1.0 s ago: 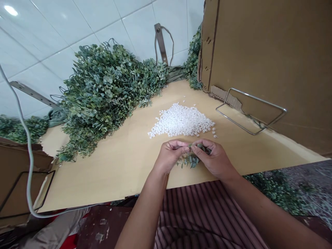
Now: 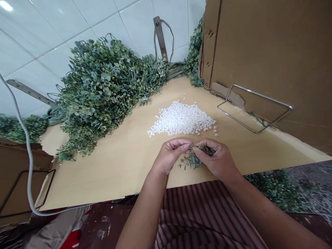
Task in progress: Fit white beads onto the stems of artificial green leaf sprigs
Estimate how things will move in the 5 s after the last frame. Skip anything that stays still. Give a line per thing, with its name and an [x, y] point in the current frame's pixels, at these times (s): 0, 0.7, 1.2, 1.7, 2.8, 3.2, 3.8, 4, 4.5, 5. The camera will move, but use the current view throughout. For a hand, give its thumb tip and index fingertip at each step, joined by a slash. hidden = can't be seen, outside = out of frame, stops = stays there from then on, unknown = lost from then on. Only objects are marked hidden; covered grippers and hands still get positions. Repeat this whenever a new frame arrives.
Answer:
artificial green leaf sprig: [192, 157] [192, 157] [193, 159] [193, 160] [192, 149] [196, 146] [195, 159] [187, 156] [178, 152] [177, 152]
left hand: [193, 147]/[191, 144] [194, 148]/[189, 143] [196, 149]/[191, 146] [198, 149]/[192, 148] [190, 148]/[186, 148] [194, 149]/[190, 145] [193, 152]/[191, 152] [185, 145]/[185, 146] [166, 144]/[167, 137] [150, 136]/[153, 135]
right hand: [194, 149]/[194, 151] [196, 149]/[194, 151] [196, 149]/[195, 152] [195, 149]/[194, 151] [194, 143]/[196, 143] [196, 144]/[194, 144] [191, 144]/[192, 140] [182, 151]/[179, 144] [177, 147]/[174, 150] [171, 146]/[173, 151]

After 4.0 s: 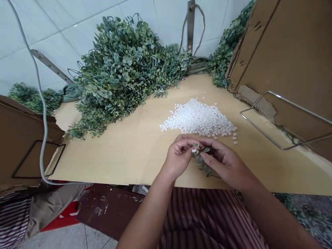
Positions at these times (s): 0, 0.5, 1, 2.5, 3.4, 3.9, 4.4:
artificial green leaf sprig: [203, 158] [192, 153] [190, 152] stops
small white bead: hidden hidden [165, 128] [185, 144] stops
left hand: [203, 147]/[203, 149] [179, 141]/[181, 135] [162, 131]/[165, 130] [190, 145]/[189, 141] stops
right hand: [199, 153]/[194, 145] [192, 147]/[188, 149] [186, 145]/[186, 151] [189, 147]/[187, 152] stops

